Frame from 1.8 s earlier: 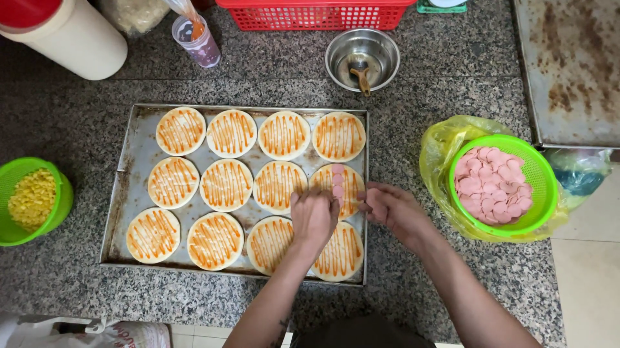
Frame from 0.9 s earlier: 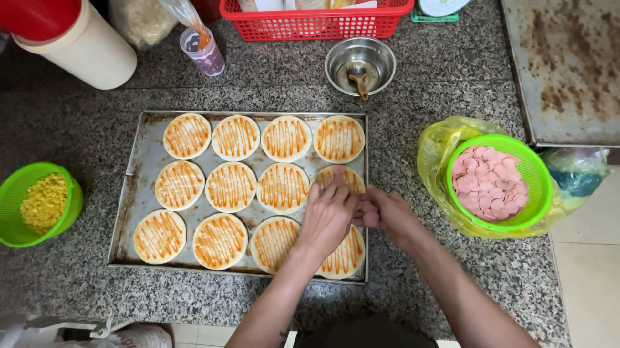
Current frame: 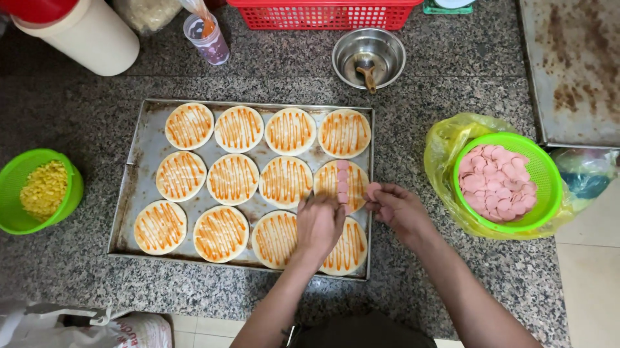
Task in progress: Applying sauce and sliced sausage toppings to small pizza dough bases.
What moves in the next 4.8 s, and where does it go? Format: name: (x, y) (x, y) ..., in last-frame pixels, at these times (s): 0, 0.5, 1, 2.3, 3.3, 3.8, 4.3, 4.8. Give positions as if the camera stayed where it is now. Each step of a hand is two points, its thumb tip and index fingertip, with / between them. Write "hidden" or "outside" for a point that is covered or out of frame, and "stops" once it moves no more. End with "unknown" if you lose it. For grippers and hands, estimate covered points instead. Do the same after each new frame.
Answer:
handful of pink sausage slices: (374, 193) (370, 195) (362, 200) (370, 192) (348, 195) (361, 192) (362, 190) (359, 194)
left hand: (342, 210)/(337, 214) (339, 208)/(332, 214) (352, 196)/(352, 191) (331, 169)/(324, 173) (337, 184)/(336, 184) (324, 181)/(318, 183) (321, 177)/(313, 178) (349, 185)/(349, 179)
right hand: (377, 191)/(374, 189) (371, 193)/(369, 190) (362, 201)/(359, 194) (373, 185)/(367, 185) (352, 187)/(348, 182) (363, 181)/(357, 178) (358, 182)/(358, 185) (358, 178)/(355, 184)

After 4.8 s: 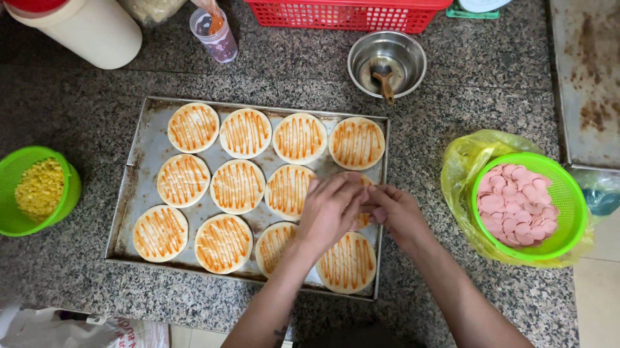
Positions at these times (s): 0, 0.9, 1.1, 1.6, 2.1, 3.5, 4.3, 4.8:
handful of pink sausage slices: (369, 203) (372, 203) (373, 203) (369, 205) (368, 206) (371, 211) (371, 212) (354, 216)
left hand: (362, 196)/(361, 189) (323, 192)/(318, 200) (328, 192)/(323, 200) (326, 193)/(319, 196) (326, 204)/(328, 197) (316, 202)/(312, 207) (328, 199)/(321, 209) (336, 213)/(331, 213)
right hand: (370, 187)/(365, 191) (373, 191)/(368, 195) (373, 190)/(369, 194) (371, 193)/(367, 197) (370, 195)/(367, 197) (370, 196)/(364, 197) (371, 199)/(365, 202) (357, 209)/(352, 206)

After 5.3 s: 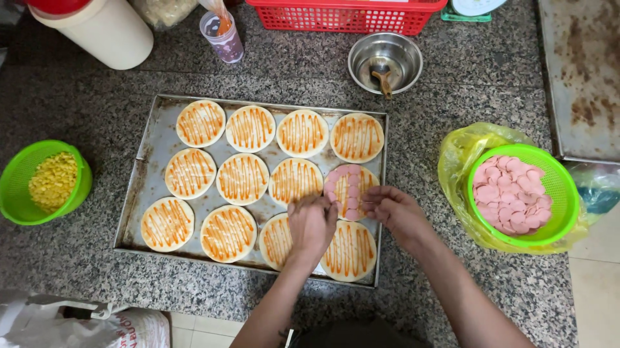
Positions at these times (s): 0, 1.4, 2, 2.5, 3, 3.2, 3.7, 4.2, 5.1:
handful of pink sausage slices: (373, 203) (358, 201) (365, 200) (371, 200) (366, 201) (360, 202) hidden hidden hidden
left hand: (336, 206)/(332, 212) (347, 203)/(346, 201) (338, 198)/(336, 201) (340, 209)/(336, 211) (343, 207)/(335, 209) (354, 203)/(353, 200) (342, 182)/(342, 180) (344, 178)/(338, 179) (386, 193)/(378, 199)
right hand: (379, 209)/(369, 191) (363, 201)/(357, 197) (369, 196)/(364, 192) (373, 200)/(373, 194) (379, 191)/(370, 196) (376, 193)/(362, 198) (381, 191)/(369, 194) (386, 192)/(373, 194) (517, 188)/(516, 181)

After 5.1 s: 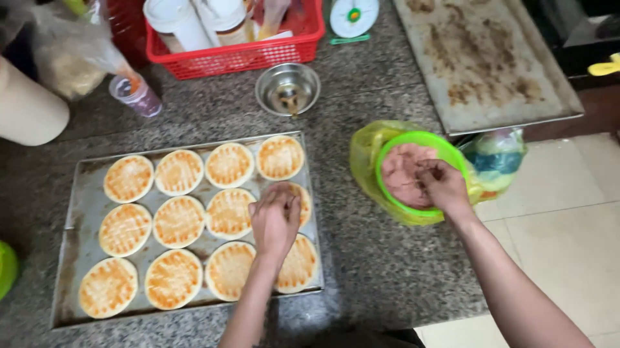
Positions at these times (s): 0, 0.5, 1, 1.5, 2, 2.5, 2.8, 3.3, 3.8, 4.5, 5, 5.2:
handful of pink sausage slices: hidden hidden hidden (415, 160) (438, 167) (416, 173) (417, 165) (416, 161) (371, 199) (299, 217) (299, 210) (304, 207)
left hand: (299, 200)/(294, 207) (337, 211)/(334, 215) (345, 212)/(340, 210) (350, 211)/(347, 209) (368, 212)/(365, 213) (380, 209)/(376, 210) (380, 206)/(376, 208) (379, 208)/(375, 210) (369, 204)/(365, 204) (286, 223)/(284, 226) (263, 213)/(262, 220) (265, 207)/(264, 213)
right hand: (419, 173)/(418, 167) (393, 164)/(403, 155) (383, 160)/(391, 154) (407, 162)/(407, 154) (434, 152)/(432, 153) (411, 172)/(407, 165) (411, 164)/(407, 158) (410, 161)/(407, 158) (365, 196)/(360, 193) (297, 221)/(297, 214) (294, 214)/(292, 209) (300, 211)/(298, 207)

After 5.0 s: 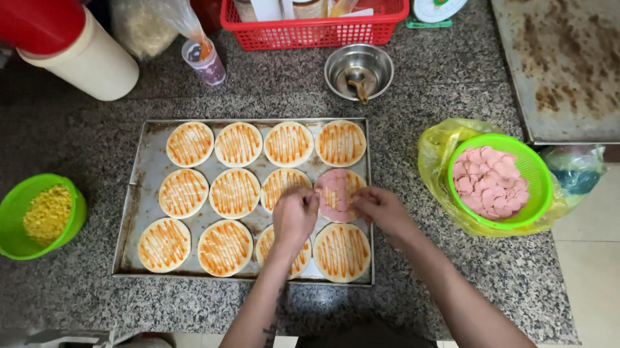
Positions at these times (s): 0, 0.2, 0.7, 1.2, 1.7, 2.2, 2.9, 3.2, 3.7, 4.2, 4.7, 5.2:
handful of pink sausage slices: (359, 202) (364, 199) (364, 203) (359, 204) (351, 198) (350, 199) (351, 199) (351, 199) (349, 198) (348, 201) (353, 202) (343, 203)
left hand: (325, 201)/(323, 208) (326, 194)/(323, 200) (327, 195)/(323, 200) (328, 195)/(322, 199) (324, 192)/(319, 199) (329, 195)/(324, 200) (331, 191)/(325, 194) (327, 192)/(322, 195) (329, 189)/(324, 197) (326, 198)/(324, 202) (329, 201)/(324, 206) (335, 202)/(334, 198)
right hand: (354, 206)/(352, 200) (360, 203)/(357, 199) (363, 197)/(361, 196) (361, 195)/(356, 195) (354, 193)/(349, 192) (354, 193)/(347, 193) (354, 195)/(348, 195) (355, 195)/(349, 194) (353, 194)/(347, 194) (350, 195)/(343, 192) (357, 194)/(350, 191) (344, 196)/(342, 198)

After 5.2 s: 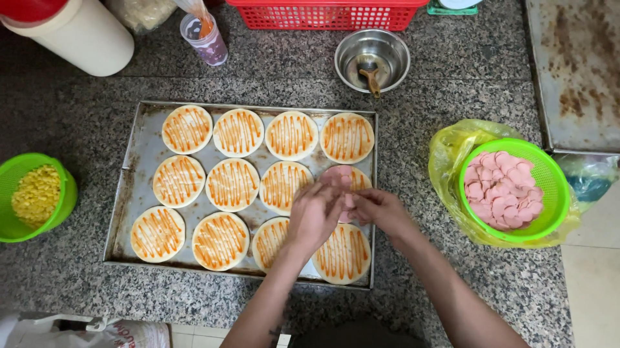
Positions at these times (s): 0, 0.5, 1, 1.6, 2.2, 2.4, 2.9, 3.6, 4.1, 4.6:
handful of pink sausage slices: (352, 202) (353, 198) (359, 196) (353, 201) (361, 200) (356, 203) (348, 200) (356, 197) (374, 205) (390, 197)
left hand: (343, 201)/(342, 196) (331, 191)/(328, 197) (329, 187)/(326, 187) (348, 198)/(342, 198) (330, 199)/(329, 199) (326, 196)/(325, 195) (329, 195)/(325, 201) (353, 193)/(354, 187) (355, 192)/(351, 194) (354, 175)/(350, 177)
right hand: (353, 195)/(350, 196) (357, 190)/(351, 192) (365, 188)/(359, 190) (352, 190)/(348, 195) (362, 189)/(356, 196) (355, 201)/(352, 197) (350, 208)/(343, 198) (366, 191)/(352, 185) (384, 196)/(370, 187) (390, 189)/(386, 182)

